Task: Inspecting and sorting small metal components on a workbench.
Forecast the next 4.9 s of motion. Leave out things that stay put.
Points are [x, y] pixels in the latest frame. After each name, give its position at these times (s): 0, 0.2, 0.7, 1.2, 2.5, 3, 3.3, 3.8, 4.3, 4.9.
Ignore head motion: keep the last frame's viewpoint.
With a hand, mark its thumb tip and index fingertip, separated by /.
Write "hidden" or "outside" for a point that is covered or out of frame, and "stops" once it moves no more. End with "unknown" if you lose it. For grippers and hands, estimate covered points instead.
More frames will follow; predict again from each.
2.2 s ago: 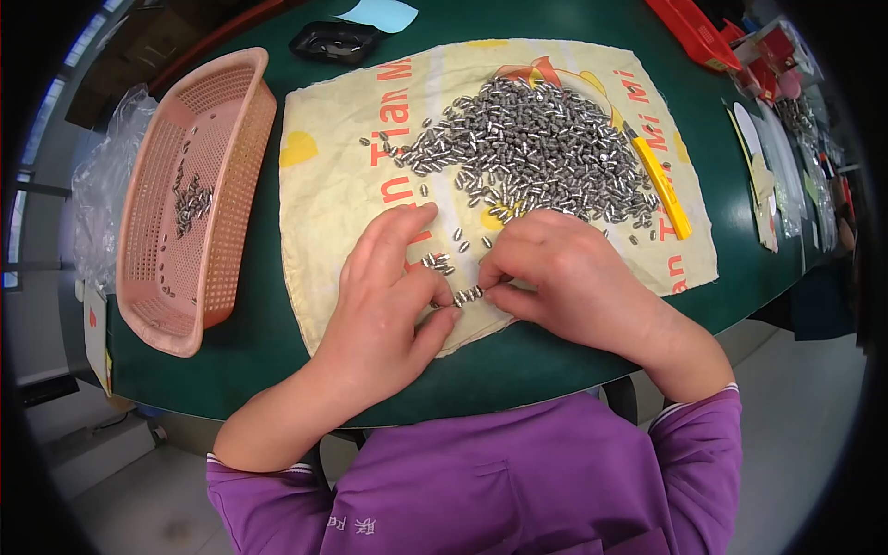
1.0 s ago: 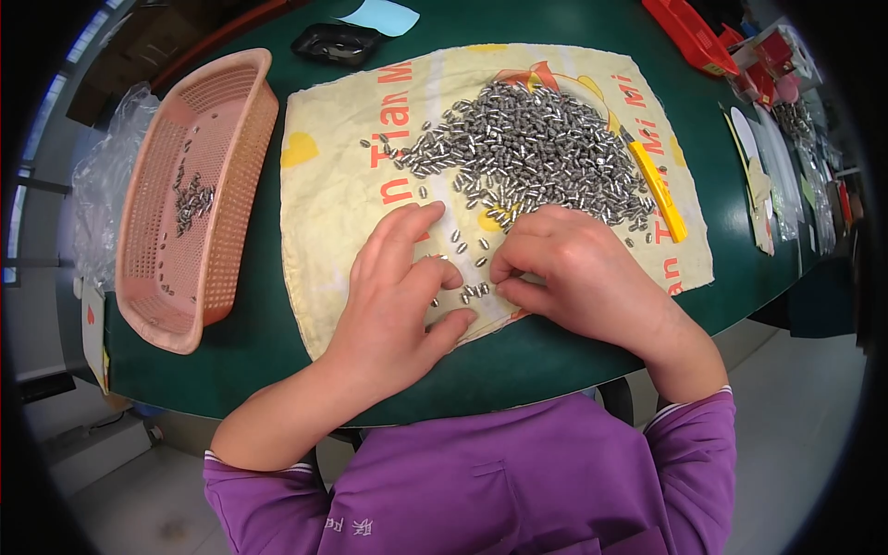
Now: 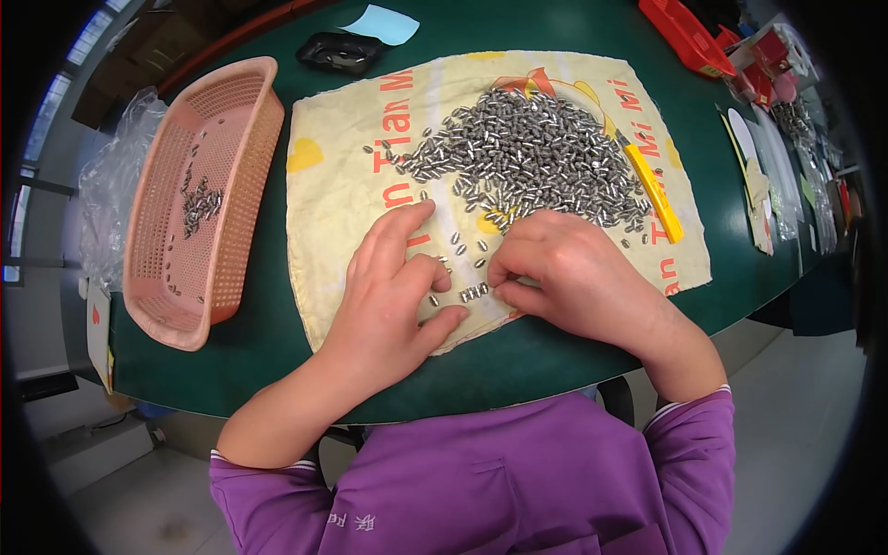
small bunch of metal pellets: [475, 293] [474, 293] [469, 294] [467, 298] hidden [445, 314] hidden hidden hidden hidden
small bunch of metal pellets: hidden hidden hidden hidden [435, 267] [435, 267] [435, 267] [434, 269] [445, 280] [447, 294]
left hand: [451, 313]/[435, 286] [450, 313]/[435, 291] [449, 312]/[441, 289] [451, 308]/[448, 293] [408, 285]/[429, 249] [419, 251]/[473, 289] [273, 217]/[286, 202] [376, 280]/[373, 233] [436, 300]/[447, 245] [435, 309]/[446, 253]
right hand: [510, 287]/[512, 280] [510, 289]/[511, 280] [503, 293]/[504, 283] [484, 300]/[481, 287] [473, 321]/[459, 303] [463, 312]/[447, 291] [496, 221]/[485, 203] [464, 272]/[456, 260] [469, 280]/[474, 270] [476, 294]/[478, 285]

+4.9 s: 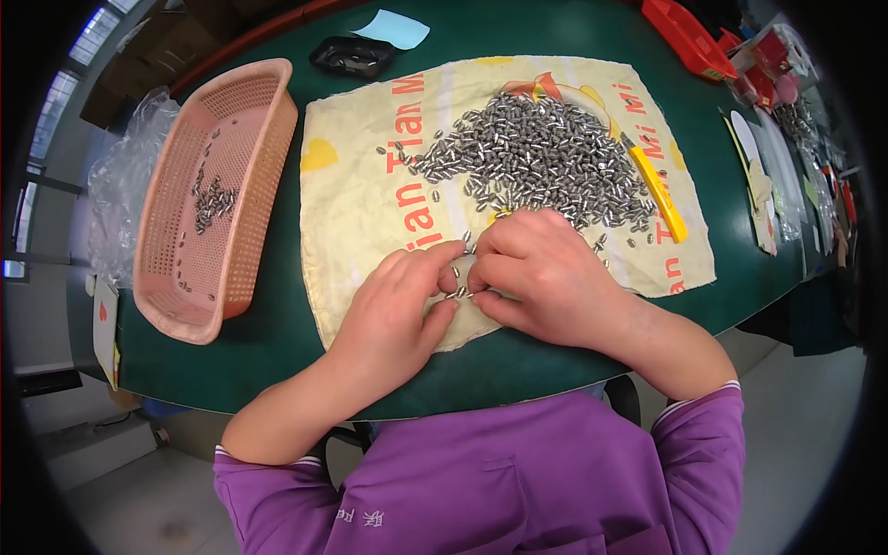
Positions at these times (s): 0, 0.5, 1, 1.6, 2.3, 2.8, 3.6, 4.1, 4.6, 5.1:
left hand: [446, 307]/[458, 251] [443, 313]/[454, 245] [445, 317]/[451, 239] [442, 309]/[452, 235] [454, 315]/[460, 240] [442, 318]/[443, 233] [434, 319]/[423, 308] [439, 318]/[430, 305] [442, 320]/[436, 304] [448, 322]/[447, 304]
right hand: [486, 292]/[489, 283] [474, 302]/[482, 285] [481, 302]/[484, 287] [483, 305]/[485, 289] [502, 287]/[500, 279] [500, 294]/[497, 287] [498, 306]/[489, 298] [502, 299]/[496, 290] [509, 300]/[502, 291] [517, 297]/[514, 288]

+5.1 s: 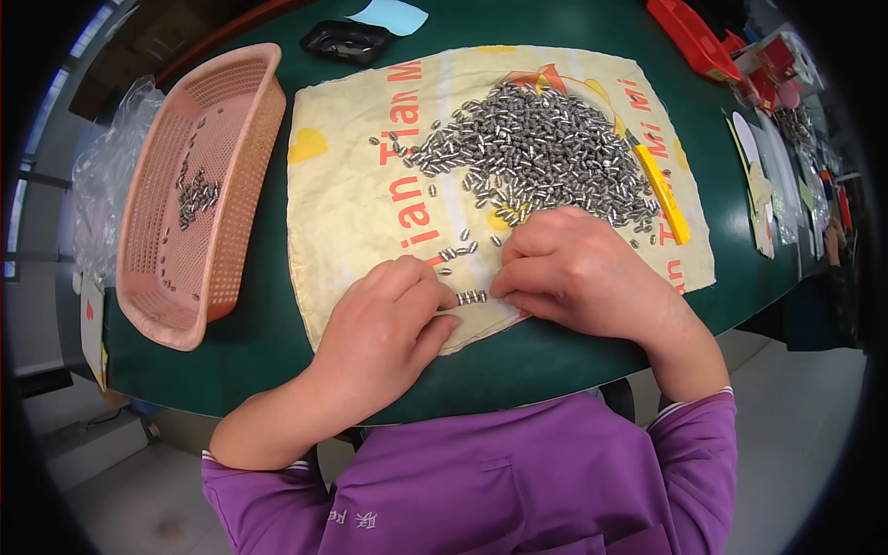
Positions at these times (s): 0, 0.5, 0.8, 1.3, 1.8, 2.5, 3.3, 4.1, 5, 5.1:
small bunch of metal pellets: [472, 297] [474, 297] [467, 297] [460, 299] [456, 300] [456, 299] [454, 312] [453, 312] [467, 311] [467, 311]
left hand: [443, 324]/[443, 305] [440, 323]/[442, 304] [437, 321]/[434, 303] [431, 318]/[426, 298] [429, 319]/[436, 264] [427, 314]/[434, 277] [439, 321]/[435, 304] [436, 322]/[435, 304] [409, 258]/[401, 238] [407, 255]/[402, 235]
right hand: [516, 298]/[514, 289] [516, 301]/[511, 289] [511, 303]/[504, 294] [504, 308]/[497, 298] [498, 307]/[490, 295] [481, 307]/[477, 289] [471, 313]/[471, 300] [478, 316]/[474, 301] [623, 154]/[628, 136] [648, 162]/[650, 145]

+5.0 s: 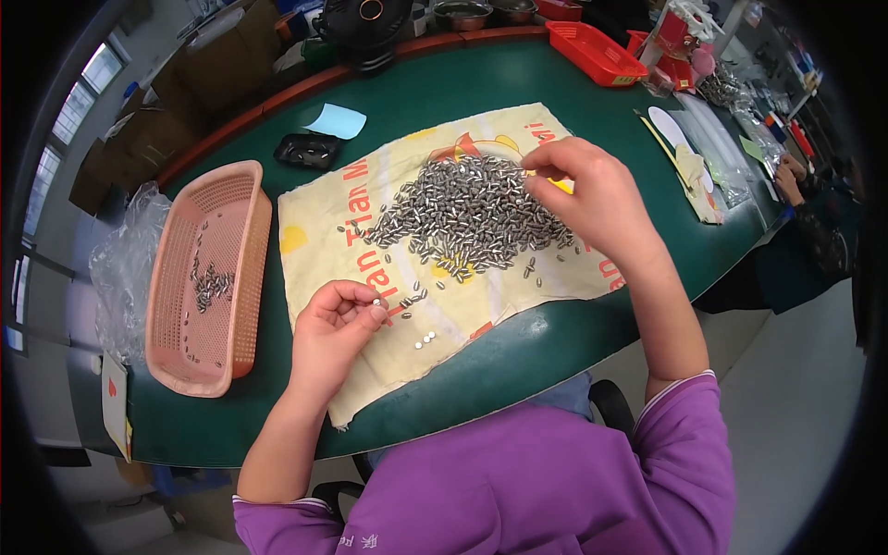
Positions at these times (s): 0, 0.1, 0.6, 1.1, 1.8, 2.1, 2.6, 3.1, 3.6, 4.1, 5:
yellow utility knife: [566, 187] [574, 207] [539, 177] [441, 291] [440, 289] [442, 294] [439, 302] [447, 279] [456, 255] [568, 174] [653, 226]
left hand: [381, 309]/[374, 296] [379, 307]/[373, 293] [383, 304]/[378, 284] [381, 303]/[359, 263] [387, 309]/[352, 261] [383, 308]/[349, 262] [385, 310]/[356, 266] [380, 305]/[357, 269] [380, 305]/[364, 271] [343, 284]/[339, 276] [401, 344]/[403, 308]
right hand: [528, 188]/[530, 172] [561, 187]/[562, 172] [528, 176]/[515, 152] [421, 300]/[386, 280] [425, 288]/[393, 270] [419, 298]/[395, 279] [416, 300]/[396, 280] unknown

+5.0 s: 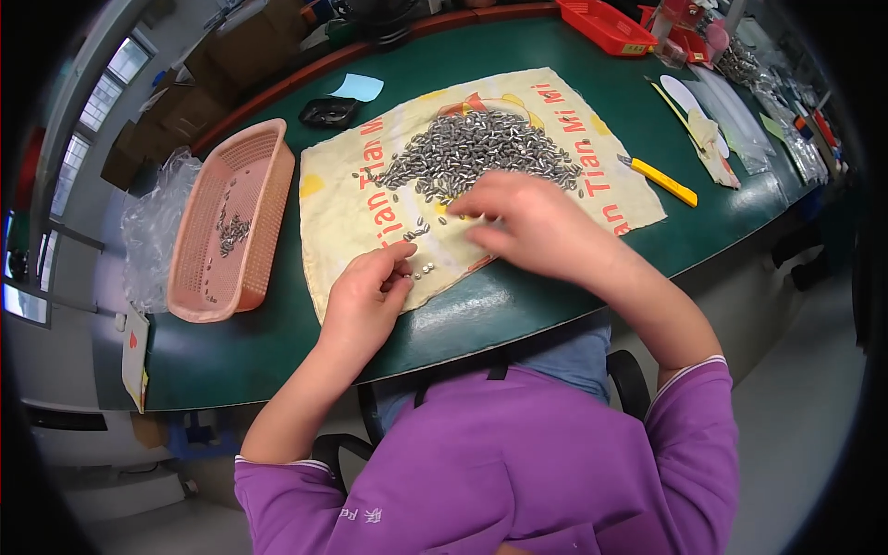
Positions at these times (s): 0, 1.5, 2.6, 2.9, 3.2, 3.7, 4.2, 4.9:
left hand: [405, 283]/[408, 247] [399, 272]/[406, 227] [412, 289]/[409, 274] [407, 288]/[404, 272] [414, 288]/[412, 263] [422, 283]/[418, 266] [420, 284]/[415, 268] [406, 280]/[402, 266]
right hand: [479, 231]/[461, 204] [427, 278]/[416, 266] [444, 279]/[442, 264] [446, 278]/[441, 263] [450, 276]/[440, 259] [453, 266]/[451, 255] [449, 274]/[441, 263] [448, 278]/[439, 259]

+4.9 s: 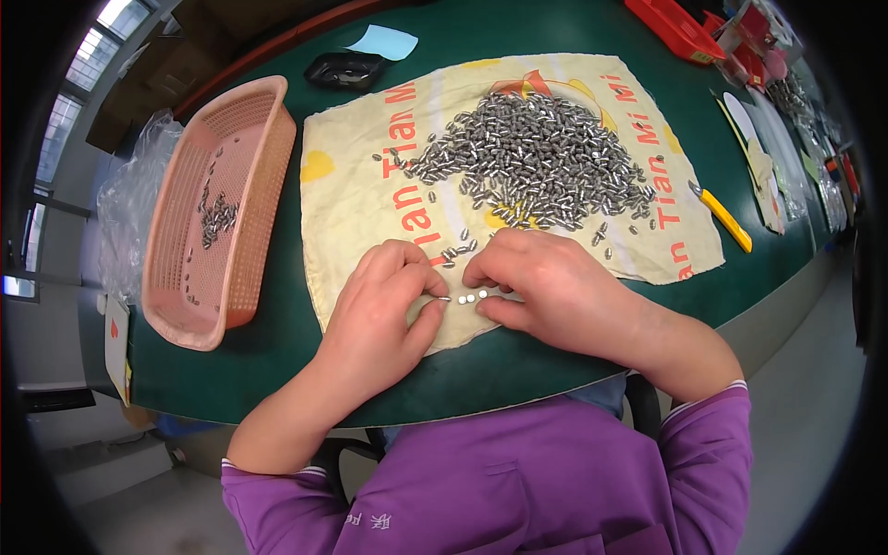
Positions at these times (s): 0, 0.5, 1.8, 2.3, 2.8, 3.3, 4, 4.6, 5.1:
small bunch of metal pellets: [459, 250] [459, 250] [459, 250] [459, 250] [459, 250] [459, 250] [458, 244] [445, 272] [451, 274]
left hand: [435, 305]/[434, 290] [432, 300]/[437, 291] [418, 281]/[420, 224] [437, 280]/[436, 226] [412, 239]/[463, 258] [214, 196]/[219, 176] [453, 258]/[462, 201] [447, 284]/[448, 260] [452, 283]/[454, 262]
right hand: [490, 310]/[481, 285] [480, 314]/[477, 292] [469, 312]/[465, 293] [476, 308]/[474, 293] [464, 310]/[447, 292] [478, 228]/[472, 211] [500, 239]/[498, 230] [497, 267]/[496, 258] [488, 277]/[495, 266]

